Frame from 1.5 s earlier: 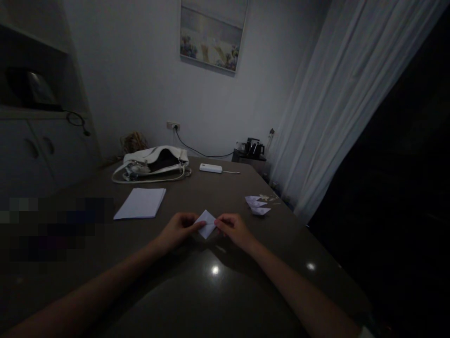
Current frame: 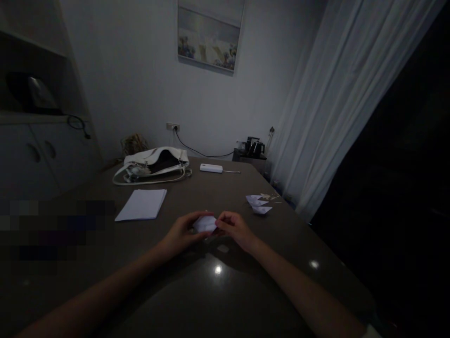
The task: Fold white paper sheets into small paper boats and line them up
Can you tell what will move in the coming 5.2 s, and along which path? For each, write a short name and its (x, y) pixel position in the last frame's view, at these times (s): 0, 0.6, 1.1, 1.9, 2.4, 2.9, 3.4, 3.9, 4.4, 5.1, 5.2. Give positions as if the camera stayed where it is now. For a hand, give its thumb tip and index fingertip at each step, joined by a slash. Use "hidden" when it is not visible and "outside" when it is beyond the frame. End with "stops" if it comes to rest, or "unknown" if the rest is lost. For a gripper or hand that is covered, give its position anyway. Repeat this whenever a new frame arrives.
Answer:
folded white paper boat: (205, 224) (206, 224) (207, 225) (211, 227) (212, 226) (209, 234) (209, 235) (209, 236) (209, 237) (211, 234) (212, 234)
left hand: (211, 233)/(212, 214) (212, 231)/(212, 216) (212, 230)/(213, 221) (211, 232)/(213, 235) (213, 229)/(208, 242) (213, 228)/(212, 246) stops
right hand: (216, 222)/(218, 224) (213, 228)/(217, 218) (214, 225)/(213, 219) (214, 223)/(213, 221) (215, 221)/(213, 222) (213, 225)/(212, 229) (215, 220)/(212, 233) (213, 224)/(212, 230) (214, 223)/(214, 232) (215, 223)/(216, 230) (215, 221)/(217, 228)

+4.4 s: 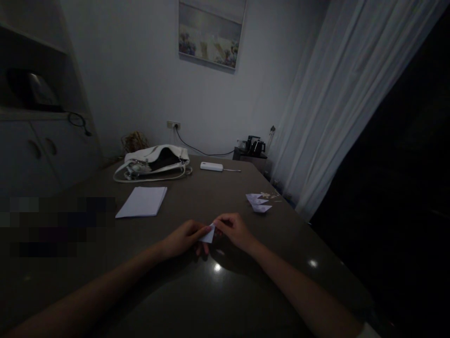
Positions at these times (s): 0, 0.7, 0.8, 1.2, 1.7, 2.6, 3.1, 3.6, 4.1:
folded white paper boat: (209, 235) (211, 232) (211, 232) (215, 225) (210, 237) (209, 220) (209, 222) (207, 233) (205, 246)
left hand: (213, 228)/(210, 246) (213, 228)/(210, 245) (213, 228)/(210, 244) (212, 225)/(210, 239) (213, 229)/(207, 249) (210, 222)/(204, 238) (211, 224)/(204, 239) (213, 229)/(210, 247) (214, 236)/(206, 253)
right hand: (213, 221)/(213, 230) (214, 221)/(215, 228) (215, 219)/(217, 226) (220, 215)/(221, 221) (214, 226)/(215, 231) (213, 227)/(217, 231) (211, 226)/(213, 235) (209, 236)/(209, 243) (207, 248)/(209, 257)

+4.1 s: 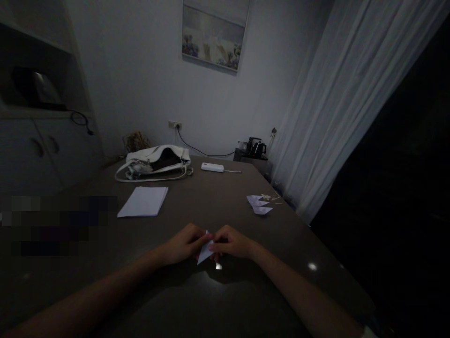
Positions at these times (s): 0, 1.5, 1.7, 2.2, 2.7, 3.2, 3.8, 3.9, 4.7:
folded white paper boat: (206, 247) (211, 230) (211, 230) (212, 235) (211, 235) (212, 233) (212, 232) (212, 233) (212, 227)
left hand: (215, 237)/(206, 254) (211, 229)/(217, 221) (211, 229)/(216, 220) (212, 235)/(217, 228) (211, 235)/(218, 226) (213, 234)/(218, 226) (212, 232)/(218, 224) (212, 233)/(218, 224) (210, 226)/(214, 221)
right hand: (208, 249)/(210, 258) (213, 225)/(213, 233) (213, 225)/(217, 231) (210, 232)/(214, 233) (210, 231)/(215, 233) (212, 230)/(213, 233) (213, 228)/(212, 230) (213, 229)/(212, 231) (215, 225)/(213, 224)

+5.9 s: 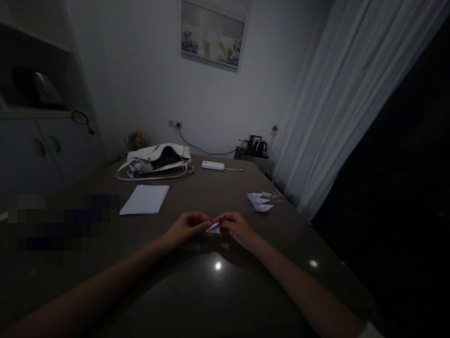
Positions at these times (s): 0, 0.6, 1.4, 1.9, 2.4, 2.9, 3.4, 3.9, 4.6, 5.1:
folded white paper boat: (214, 227) (209, 223) (209, 224) (207, 235) (211, 220) (211, 223) (212, 226) (211, 225) (211, 214) (211, 212)
left hand: (212, 223)/(213, 225) (211, 225)/(210, 215) (211, 220)/(206, 227) (215, 226)/(210, 232) (213, 224)/(210, 237) (210, 219)/(206, 225) (211, 228)/(207, 231) (209, 223)/(207, 226) (202, 209)/(198, 211) (201, 206)/(195, 209)
right hand: (218, 224)/(215, 224) (210, 229)/(214, 235) (211, 228)/(213, 238) (209, 237)/(210, 248) (213, 224)/(215, 238) (211, 232)/(212, 238) (213, 227)/(213, 226) (215, 222)/(215, 222) (223, 212)/(224, 213) (224, 210)/(227, 212)

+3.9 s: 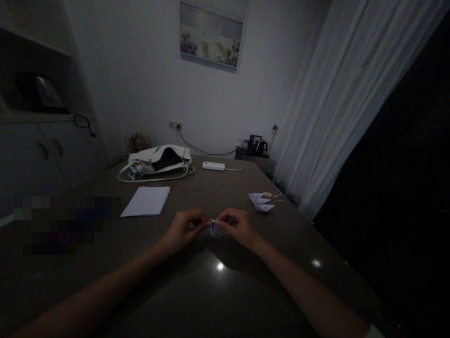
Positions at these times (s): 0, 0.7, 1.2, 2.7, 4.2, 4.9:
folded white paper boat: (213, 226) (212, 215) (212, 213) (208, 214) (212, 225) (213, 221)
left hand: (211, 224)/(209, 227) (203, 210)/(200, 212) (202, 207)/(196, 210) (211, 222)/(209, 206) (213, 229)/(212, 229) (211, 221)/(208, 227)
right hand: (217, 223)/(217, 223) (224, 213)/(225, 214) (225, 211)/(229, 212) (224, 215)/(223, 214) (216, 227)/(214, 228) (214, 227)/(214, 232)

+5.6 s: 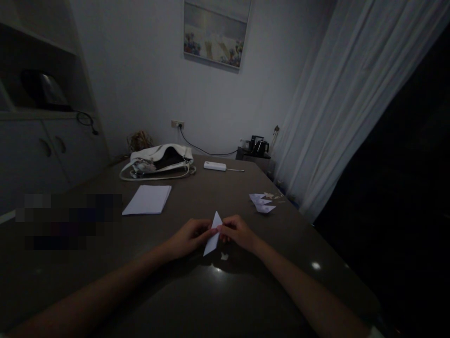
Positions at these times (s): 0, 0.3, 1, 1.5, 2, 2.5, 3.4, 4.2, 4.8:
right hand: (216, 227)/(218, 237) (213, 234)/(216, 248) (211, 242)/(213, 254) (210, 243)/(214, 255) (210, 243)/(214, 253) (214, 231)/(217, 248) (214, 232)/(216, 240) stops

